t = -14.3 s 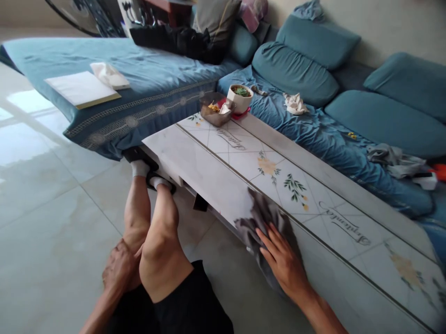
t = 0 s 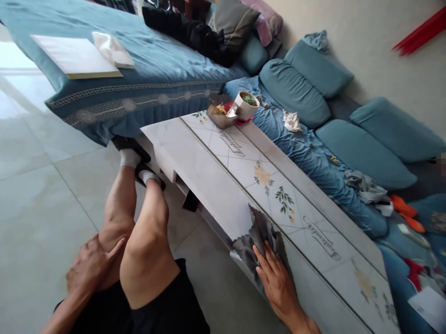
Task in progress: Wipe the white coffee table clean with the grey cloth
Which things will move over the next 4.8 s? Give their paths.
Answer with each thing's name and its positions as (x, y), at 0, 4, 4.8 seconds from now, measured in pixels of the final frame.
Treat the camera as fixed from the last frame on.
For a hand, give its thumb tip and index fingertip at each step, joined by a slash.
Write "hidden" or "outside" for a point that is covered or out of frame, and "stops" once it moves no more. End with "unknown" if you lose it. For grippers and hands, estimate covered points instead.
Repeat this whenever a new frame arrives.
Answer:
grey cloth: (261, 247) (368, 299) (319, 197)
left hand: (128, 232)/(103, 232) (266, 203)/(265, 189) (266, 204)/(269, 191)
right hand: (257, 264)/(253, 245) (377, 289)/(378, 285) (313, 181)/(308, 181)

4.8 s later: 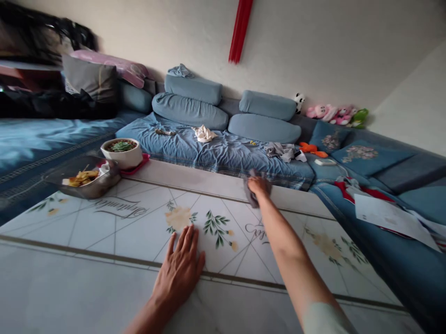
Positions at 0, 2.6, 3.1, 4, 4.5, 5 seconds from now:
grey cloth: (254, 188) (305, 299) outside (117, 303) (153, 206) (171, 174)
right hand: (240, 179)/(239, 180) (286, 289)/(276, 263) (253, 329)/(238, 299) (158, 243)/(156, 241) (200, 230)/(203, 244) (199, 231)/(202, 247)

